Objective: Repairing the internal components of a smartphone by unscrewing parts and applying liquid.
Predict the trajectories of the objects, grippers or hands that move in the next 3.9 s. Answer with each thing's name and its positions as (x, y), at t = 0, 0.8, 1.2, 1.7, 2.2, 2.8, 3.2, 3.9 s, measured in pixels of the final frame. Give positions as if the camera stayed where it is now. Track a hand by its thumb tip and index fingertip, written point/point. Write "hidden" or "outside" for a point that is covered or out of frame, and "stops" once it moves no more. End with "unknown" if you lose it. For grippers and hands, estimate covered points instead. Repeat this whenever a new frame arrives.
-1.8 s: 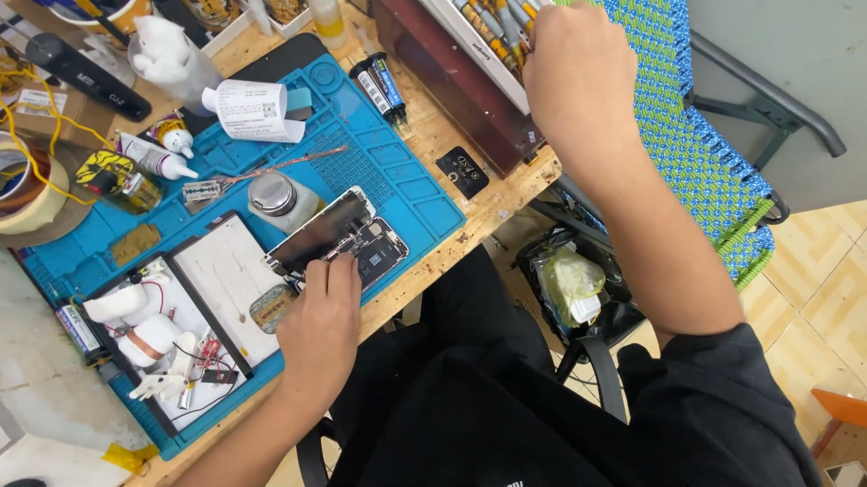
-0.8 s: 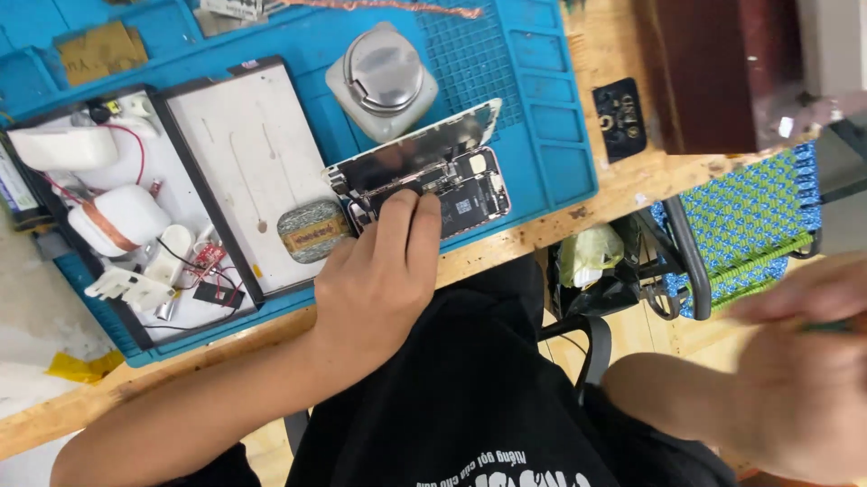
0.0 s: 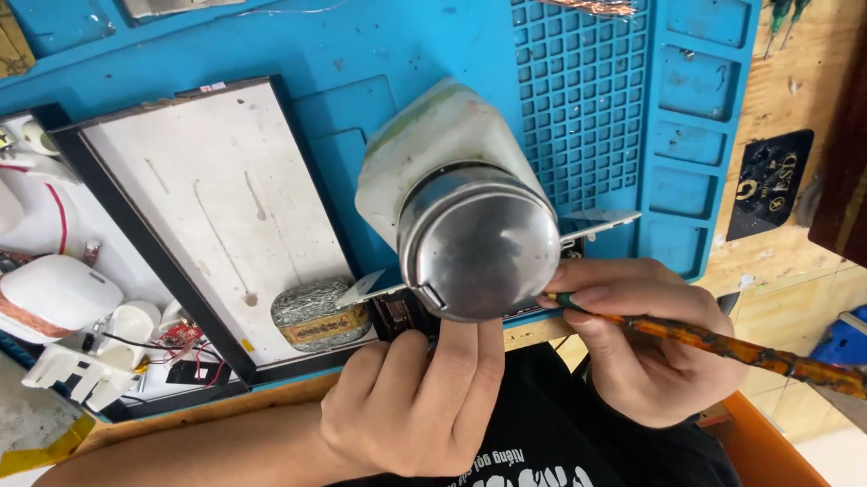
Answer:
orange mottled precision screwdriver: (715, 345) (703, 374) (705, 373) (644, 423) (627, 436) (632, 435) (617, 450) (619, 445)
left hand: (479, 349)/(483, 310) (480, 346)/(485, 306) (477, 346)/(485, 304) (487, 342)/(487, 310) (487, 342)/(488, 303) (486, 341)/(490, 299) (483, 329)/(484, 303) (487, 335)/(489, 295)
right hand: (574, 309)/(592, 295) (561, 326)/(577, 307) (562, 324)/(575, 307) (547, 349)/(559, 339) (541, 364)/(551, 342) (547, 364)/(555, 344) (538, 368)/(546, 354) (535, 359)/(545, 345)

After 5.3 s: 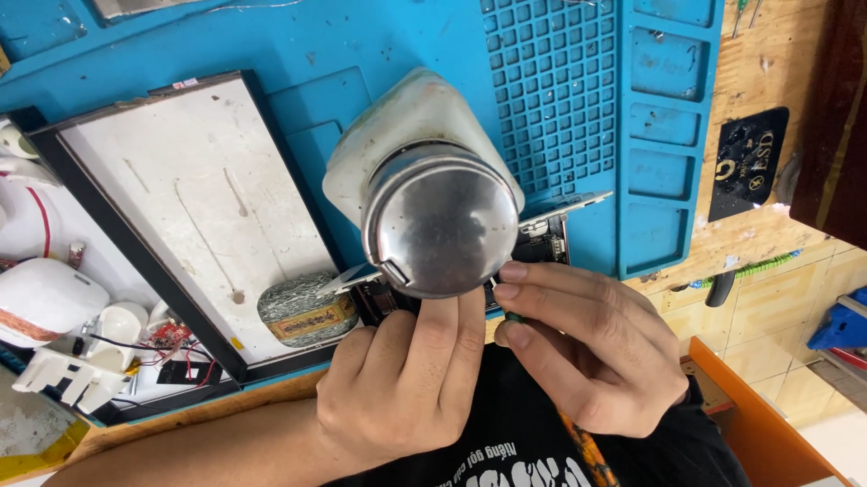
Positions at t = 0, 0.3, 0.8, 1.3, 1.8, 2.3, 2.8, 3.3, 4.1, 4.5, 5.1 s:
orange mottled precision screwdriver: (583, 438) (588, 439) (692, 383) (604, 425) (633, 410) (647, 398) (662, 392) (667, 388) (672, 379) (667, 376) (651, 385)
left hand: (466, 315)/(468, 274) (465, 313)/(469, 273) (462, 312)/(469, 274) (472, 319)/(473, 277) (464, 326)/(467, 295) (466, 331)/(469, 293) (462, 329)/(467, 292) (463, 328)/(468, 295) (462, 327)/(467, 296) (466, 324)/(466, 304) (468, 324)/(466, 315)
right hand: (506, 330)/(511, 300) (507, 337)/(513, 328) (554, 335)/(552, 310) (531, 360)/(530, 335) (538, 351)/(539, 316) (547, 345)/(545, 316) (554, 340)/(548, 316) (551, 335)/(546, 313) (561, 329)/(542, 307) (553, 328)/(540, 306) (557, 344)/(539, 309)

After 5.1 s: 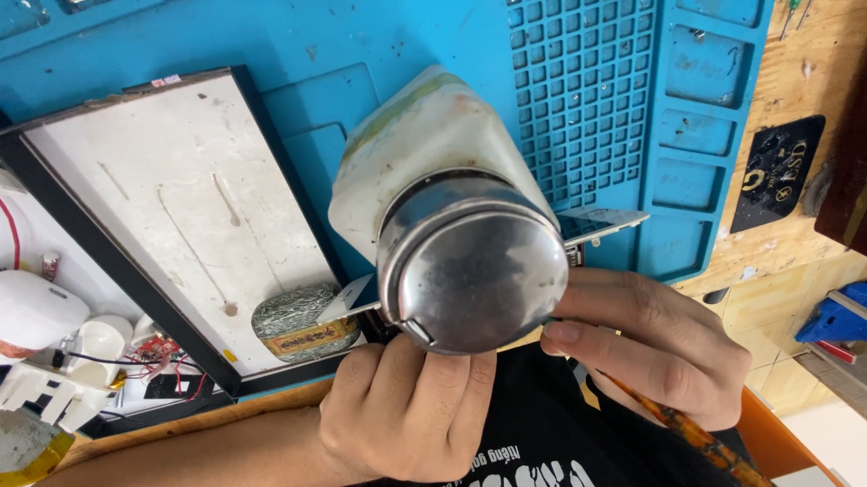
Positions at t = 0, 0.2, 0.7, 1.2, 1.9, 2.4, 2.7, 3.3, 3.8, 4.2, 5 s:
orange mottled precision screwdriver: (677, 421) (666, 433) (674, 424) (655, 446) (661, 441) (659, 437) (684, 422) (675, 430) (667, 442) (674, 440) (685, 430)
left hand: (480, 347)/(475, 331) (481, 342)/(473, 336) (478, 346)/(475, 336) (481, 341)/(477, 325) (486, 344)/(481, 331) (484, 341)/(474, 343) (485, 345)/(480, 330) (480, 340)/(480, 327) (483, 337)/(478, 329) (486, 339)/(482, 331) (485, 333)/(484, 292)
right hand: (574, 370)/(555, 330) (571, 376)/(549, 332) (582, 379)/(556, 329) (556, 379)/(551, 337) (570, 385)/(558, 336) (579, 385)/(566, 342) (594, 372)/(578, 328) (589, 381)/(567, 327) (571, 373)/(565, 340) (576, 374)/(568, 338) (577, 374)/(559, 325)

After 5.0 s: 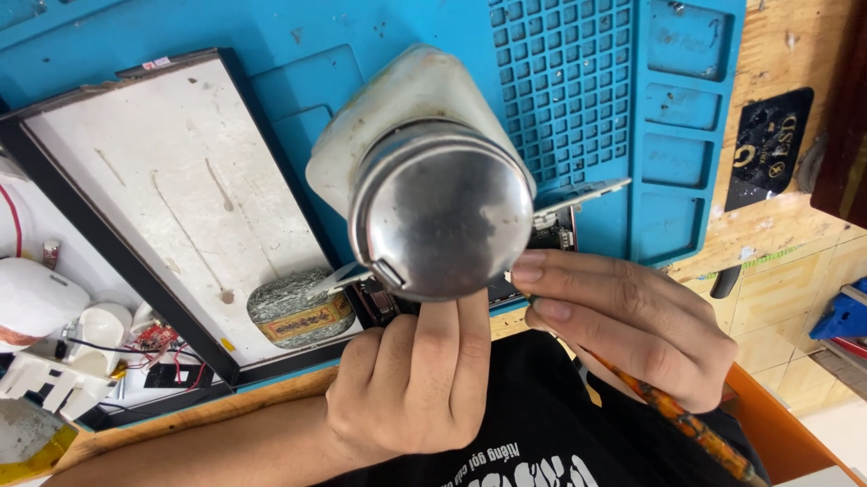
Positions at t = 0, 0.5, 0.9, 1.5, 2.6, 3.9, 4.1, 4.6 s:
orange mottled precision screwdriver: (661, 402) (728, 417) outside hidden hidden hidden hidden hidden
small silver metal bracket plate: hidden (501, 295) (606, 485) outside hidden (549, 77) (544, 81) hidden
left hand: (467, 315)/(467, 278) (476, 343)/(472, 310) outside outside/(518, 480) (429, 337)/(430, 358) (478, 470)/(482, 434) (442, 421)/(471, 360) (430, 403)/(467, 333)
right hand: (556, 352)/(539, 306) (584, 366)/(597, 342) outside outside (802, 232)/(831, 232) (594, 35)/(596, 8) (714, 125)/(711, 163) (534, 252)/(525, 260)

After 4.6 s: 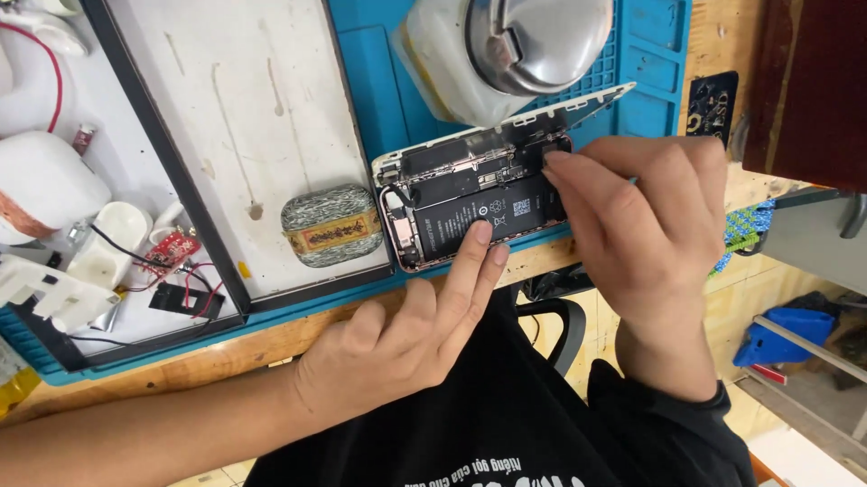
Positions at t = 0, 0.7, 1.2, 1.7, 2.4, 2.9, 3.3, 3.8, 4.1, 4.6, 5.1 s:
right hand: (563, 155)/(557, 161) (528, 152)/(555, 182) (528, 134)/(595, 205) (526, 176)/(552, 198) (572, 175)/(536, 169) (541, 158)/(535, 166) (522, 148)/(555, 179) (527, 166)/(551, 191) (529, 173)/(559, 199) (516, 244)/(522, 170) (500, 254)/(514, 171)

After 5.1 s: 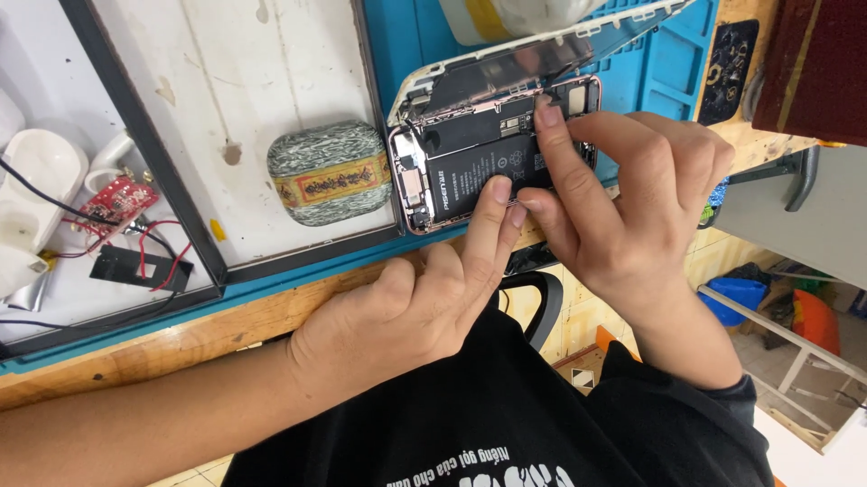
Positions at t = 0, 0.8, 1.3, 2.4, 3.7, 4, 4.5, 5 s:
right hand: (528, 204)/(542, 109) (586, 205)/(564, 164) (618, 182)/(579, 152) (566, 196)/(557, 154) (569, 193)/(555, 159) (575, 204)/(564, 159) (591, 196)/(563, 156) (589, 220)/(569, 179)

